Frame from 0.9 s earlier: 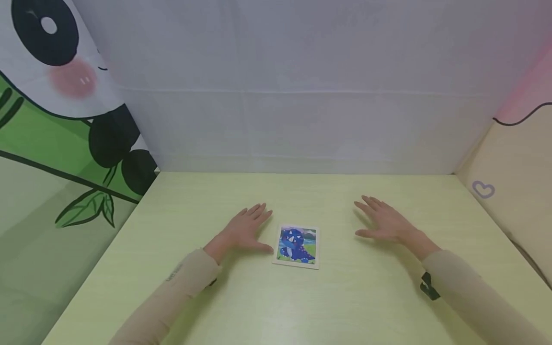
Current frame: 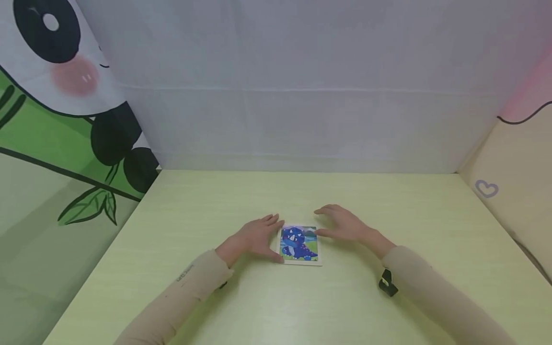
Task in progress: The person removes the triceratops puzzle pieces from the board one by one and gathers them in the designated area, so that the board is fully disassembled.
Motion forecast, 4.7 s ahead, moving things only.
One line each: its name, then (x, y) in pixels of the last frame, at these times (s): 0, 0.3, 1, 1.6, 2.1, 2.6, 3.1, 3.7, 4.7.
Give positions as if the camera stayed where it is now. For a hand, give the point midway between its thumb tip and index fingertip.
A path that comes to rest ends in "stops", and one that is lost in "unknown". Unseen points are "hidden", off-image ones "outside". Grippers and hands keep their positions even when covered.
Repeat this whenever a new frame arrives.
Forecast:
puzzle corner piece with blue frill and sky: (288, 232) (288, 232) (287, 232) (287, 232) (287, 233) (286, 233) (287, 234) (291, 232) (337, 226)
right hand: (306, 222) (291, 222) (281, 231) (279, 233) (279, 233) (279, 234) (280, 233) (285, 230) (331, 225)

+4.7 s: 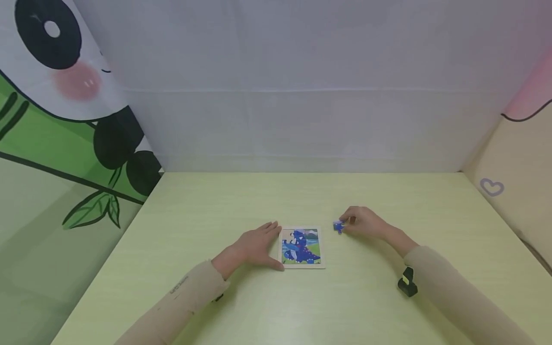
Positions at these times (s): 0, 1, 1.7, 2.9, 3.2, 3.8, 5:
right hand: (333, 225) (336, 227) (319, 224) (294, 235) (294, 235) (293, 234) (301, 232)

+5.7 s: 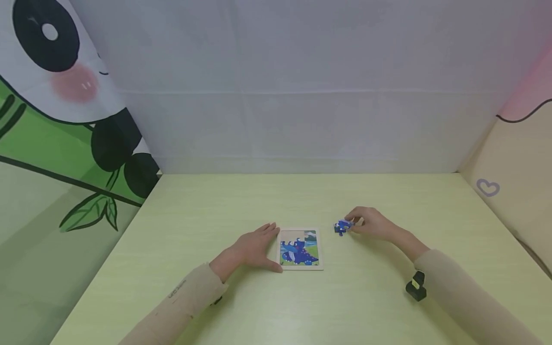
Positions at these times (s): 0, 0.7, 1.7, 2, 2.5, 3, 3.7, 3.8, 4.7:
puzzle edge piece with blue triceratops head: (345, 225) (356, 228) stops
puzzle corner piece with mountain and sky: (310, 236) (310, 236) (310, 236) (310, 236) (310, 236) (310, 236) (310, 237) (310, 236) (323, 230)
right hand: (340, 224) (352, 228) (351, 227) (343, 226) (313, 229) (301, 238) (302, 236) (302, 235) (316, 229)

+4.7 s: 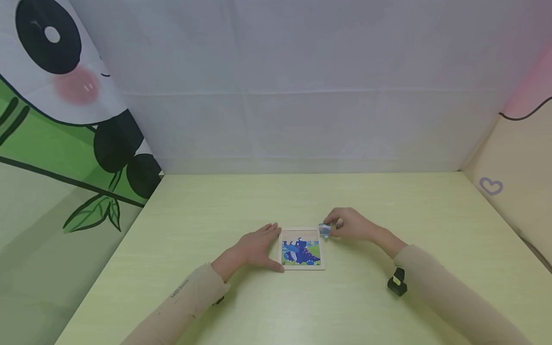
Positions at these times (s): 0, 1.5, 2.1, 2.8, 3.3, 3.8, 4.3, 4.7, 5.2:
puzzle corner piece with mountain and sky: (324, 230) (375, 231) stops
right hand: (318, 229) (369, 229) (368, 228) (321, 232) (295, 240) (281, 247) stops

